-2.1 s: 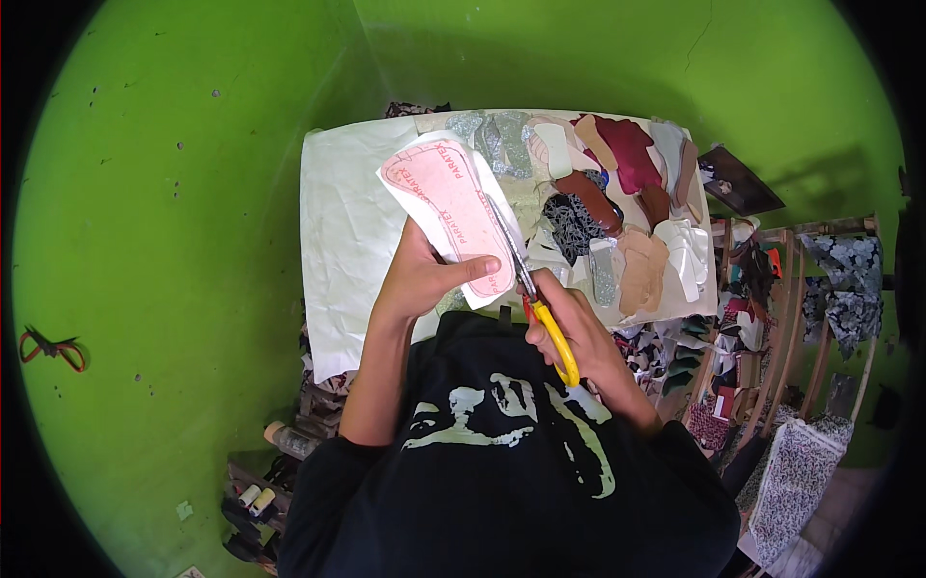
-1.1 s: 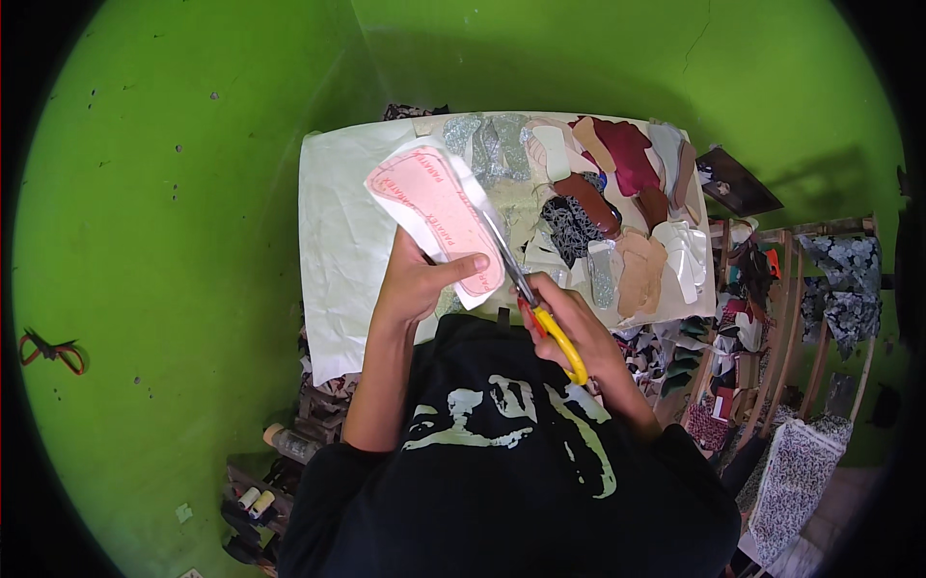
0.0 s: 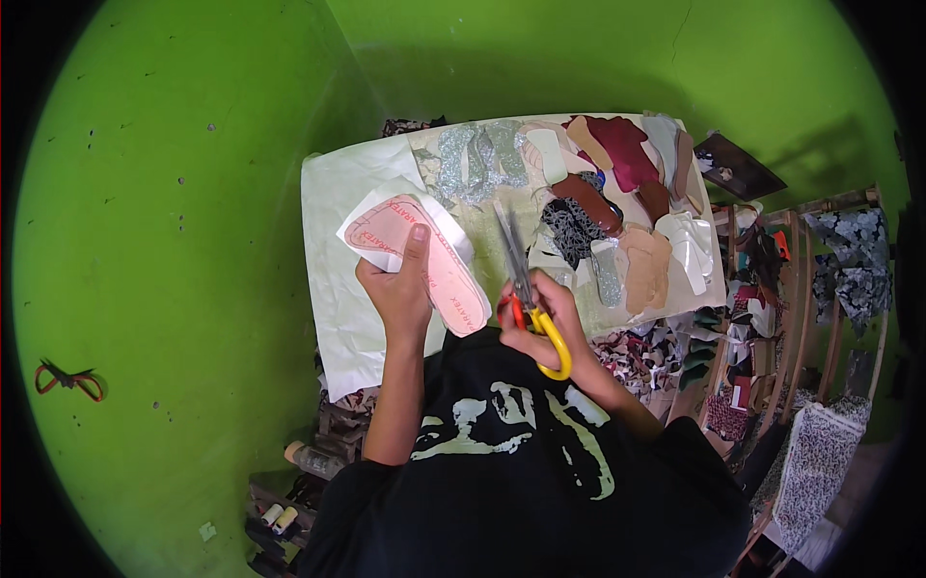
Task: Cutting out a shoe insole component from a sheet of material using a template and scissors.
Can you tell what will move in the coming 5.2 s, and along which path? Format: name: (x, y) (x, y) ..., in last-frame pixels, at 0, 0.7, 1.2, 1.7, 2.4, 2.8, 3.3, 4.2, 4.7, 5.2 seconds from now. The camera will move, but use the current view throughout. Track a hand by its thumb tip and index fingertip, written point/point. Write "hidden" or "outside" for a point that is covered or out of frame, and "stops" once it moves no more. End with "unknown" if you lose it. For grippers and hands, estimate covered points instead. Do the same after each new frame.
yellow and red handled scissors: (527, 295) (510, 319) (508, 318) (511, 324) (511, 301) (517, 294) (520, 292) (522, 298) (531, 298) (539, 300)
pink insole template: (431, 262) (448, 263) (446, 265) (448, 270) (458, 277) (466, 281) (474, 295) (473, 306) (464, 309) (465, 313)
white insole material piece: (427, 249) (438, 249) (436, 249) (443, 254) (455, 257) (463, 261) (470, 280) (469, 292) (459, 295) (463, 302)
left hand: (417, 228)/(412, 222) (440, 230)/(429, 220) (430, 232)/(422, 224) (436, 234)/(430, 227) (456, 243)/(455, 230) (472, 246)/(473, 232) (483, 255)/(483, 240) (484, 267)/(477, 248) (477, 270)/(472, 247) (485, 281)/(475, 246)
right hand: (497, 337)/(510, 299) (500, 361)/(514, 327) (509, 353)/(511, 323) (476, 355)/(505, 299) (479, 339)/(510, 284) (486, 328)/(514, 274) (506, 335)/(519, 287) (501, 358)/(522, 291) (513, 360)/(528, 296) (519, 349)/(541, 302)

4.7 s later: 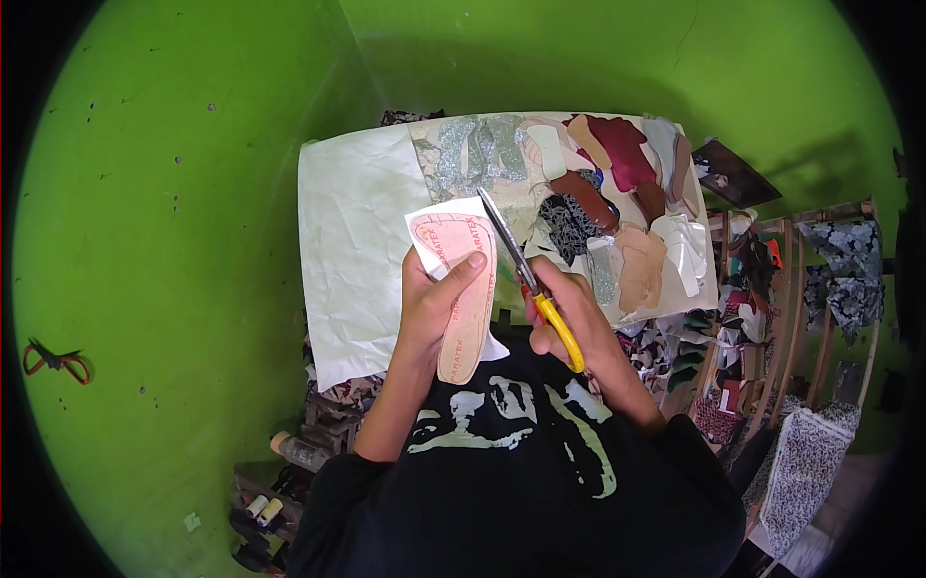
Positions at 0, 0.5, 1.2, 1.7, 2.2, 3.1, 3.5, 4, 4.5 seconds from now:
yellow and red handled scissors: (532, 286) (539, 289) (544, 297) (541, 308) (540, 307) (545, 306) (538, 301) (535, 307) (527, 313)
pink insole template: (464, 295) (465, 300) (459, 305) (445, 309) (445, 311) (444, 314) (439, 322) (421, 339) (420, 339)
white insole material piece: (460, 280) (464, 288) (461, 294) (448, 298) (449, 301) (449, 306) (444, 313) (427, 330) (425, 330)
left hand: (480, 256)/(475, 234) (487, 267)/(477, 232) (487, 285)/(484, 243) (477, 295)/(478, 250) (482, 302)/(487, 256) (480, 312)/(489, 266) (475, 322)/(485, 287) (459, 340)/(475, 305) (458, 342)/(473, 311)
right hand: (514, 347)/(528, 285) (518, 338)/(541, 293) (536, 370)/(551, 295) (554, 355)/(547, 318) (535, 376)/(550, 313) (550, 354)/(544, 310) (556, 352)/(542, 311) (551, 354)/(538, 315) (542, 359)/(526, 321)

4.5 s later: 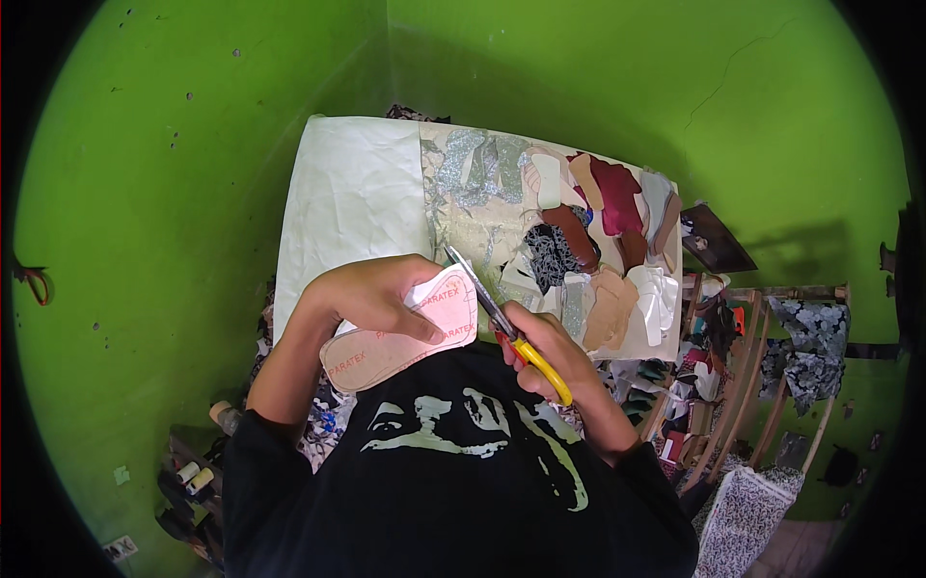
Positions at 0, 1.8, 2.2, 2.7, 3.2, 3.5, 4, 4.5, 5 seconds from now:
yellow and red handled scissors: (508, 331) (495, 344) (511, 306) (523, 290) (573, 224) (550, 299) (512, 315) (511, 316) (517, 321)
pink insole template: (401, 335) (402, 324) (423, 291) (441, 267) (506, 279) (429, 226) (412, 243) (400, 228) (405, 215)
white insole material piece: (408, 328) (403, 312) (420, 282) (439, 278) (519, 292) (458, 222) (433, 214) (431, 206) (431, 192)
left hand: (439, 346)/(458, 318) (439, 326)/(446, 293) (453, 274)/(448, 249) (429, 235)/(421, 220) (489, 327)/(505, 266) (474, 277)/(454, 219) (470, 261)/(418, 214) (453, 250)/(391, 202) (455, 248)/(384, 181)
right hand: (515, 377)/(504, 338) (464, 395)/(501, 335) (463, 350)/(484, 300) (483, 309)/(506, 276) (531, 242)/(554, 213) (523, 332)/(530, 287) (517, 360)/(492, 311) (503, 360)/(502, 316) (497, 370)/(508, 323)

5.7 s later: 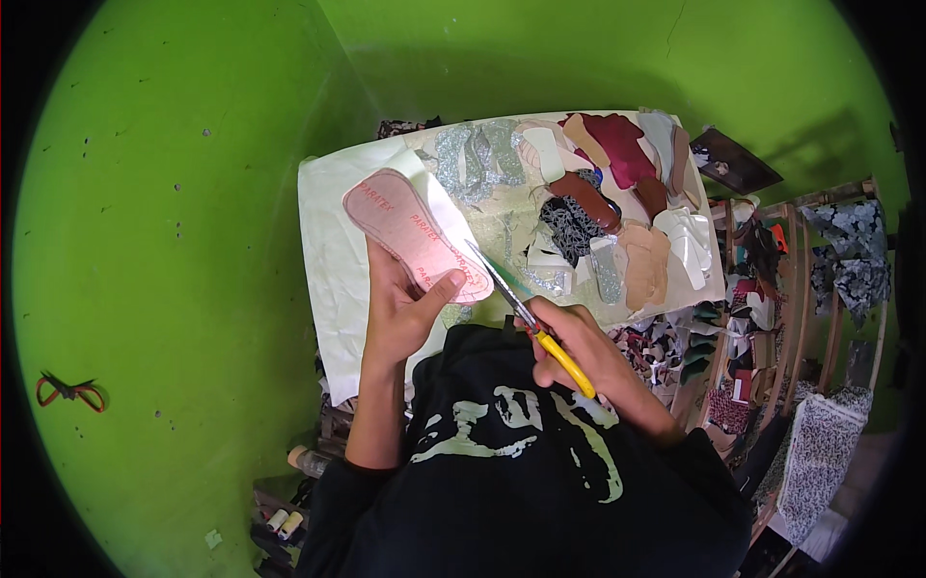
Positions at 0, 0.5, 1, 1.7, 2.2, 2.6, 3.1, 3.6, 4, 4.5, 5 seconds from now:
yellow and red handled scissors: (531, 324) (534, 328) (530, 325) (526, 316) (527, 317) (522, 310) (549, 300) (535, 287) (559, 315) (618, 332) (635, 331)
pink insole template: (417, 236) (436, 242) (446, 246) (457, 248) (462, 254) (466, 258) (431, 247) (452, 271) (450, 254) (576, 265) (606, 263)
white insole material piece: (440, 218) (462, 224) (470, 228) (481, 235) (484, 239) (488, 241) (446, 228) (468, 250) (470, 234) (583, 233) (615, 234)
left hand: (460, 271)/(390, 202) (469, 283)/(415, 200) (482, 289)/(431, 205) (488, 296)/(455, 222) (487, 290)/(460, 231) (488, 295)/(467, 239) (472, 276)/(419, 227) (445, 254)/(431, 233) (438, 226)/(417, 204) (569, 238)/(544, 208) (601, 236)/(583, 211)
right hand: (526, 372)/(530, 327) (545, 374)/(529, 333) (536, 369)/(531, 325) (515, 354)/(526, 304) (498, 347)/(521, 294) (497, 343)/(517, 276) (529, 331)/(526, 303) (501, 303)/(511, 283) (540, 370)/(549, 322) (587, 376)/(603, 301) (606, 351)/(630, 295)

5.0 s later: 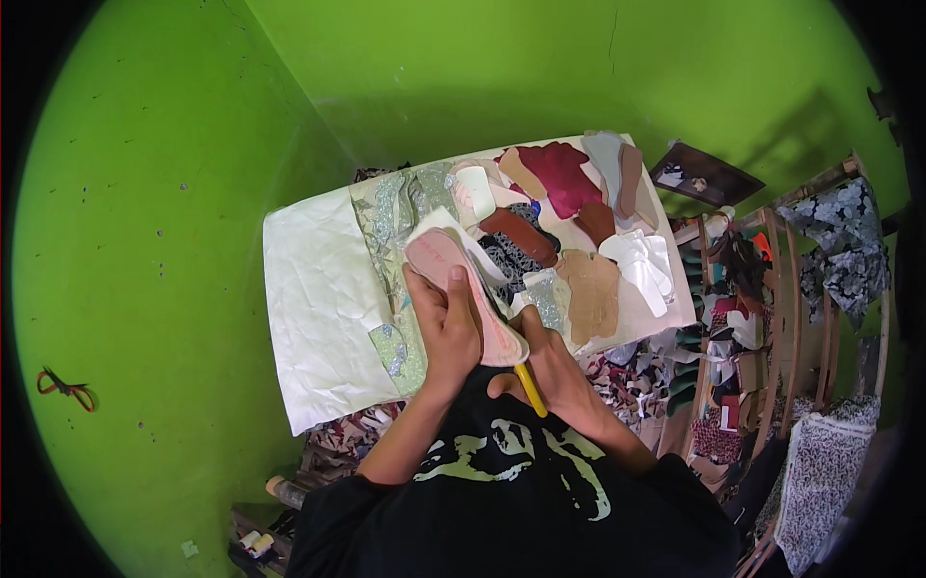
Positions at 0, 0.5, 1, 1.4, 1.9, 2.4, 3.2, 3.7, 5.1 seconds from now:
yellow and red handled scissors: (521, 367) (525, 343) (535, 345) (536, 345) (533, 337) (544, 327) (570, 324) (583, 327) (521, 316)
pink insole template: (466, 296) (483, 301) (491, 303) (497, 307) (495, 314) (498, 316) (508, 326) (504, 334) (432, 339)
white insole material piece: (475, 266) (496, 273) (503, 274) (505, 281) (503, 298) (503, 312) (510, 328) (505, 336) (435, 342)
left hand: (454, 269)/(438, 246) (479, 271)/(465, 241) (487, 273)/(468, 244) (490, 276)/(472, 243) (496, 282)/(478, 244) (508, 288)/(495, 249) (527, 304)/(522, 262) (521, 316)/(534, 277) (442, 311)/(442, 286)
right hand: (480, 388)/(519, 329) (496, 387)/(529, 327) (531, 384)/(526, 333) (499, 379)/(535, 328) (504, 372)/(539, 324) (516, 371)/(552, 316) (545, 375)/(579, 319) (566, 381)/(592, 318) (509, 342)/(532, 307)

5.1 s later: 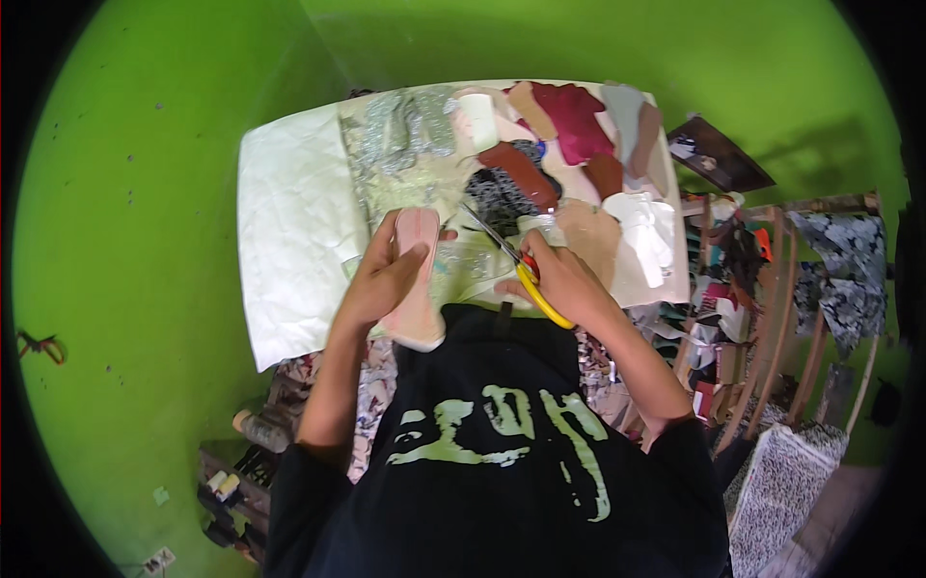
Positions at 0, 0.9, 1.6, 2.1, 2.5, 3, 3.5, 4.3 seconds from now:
yellow and red handled scissors: (519, 264) (463, 270) stops
pink insole template: (415, 279) (328, 263) (348, 266) (357, 273) (364, 279) stops
white insole material piece: (418, 283) (333, 265) (255, 271) (293, 269) (411, 278) (501, 268) (527, 256) (535, 253)
left hand: (430, 248)/(434, 218) (313, 263)/(313, 237) (230, 273)/(250, 251) (261, 271)/(282, 248) (385, 299)/(395, 280) (490, 255)/(489, 249) (513, 233)/(508, 231) (511, 229)/(508, 225)
right hand: (501, 292)/(532, 256) (393, 303)/(402, 271) (365, 250)/(367, 240) (326, 276)/(321, 278) (436, 273)/(434, 268) (500, 299)/(501, 290) (536, 289)/(544, 280) (543, 286)/(557, 282)

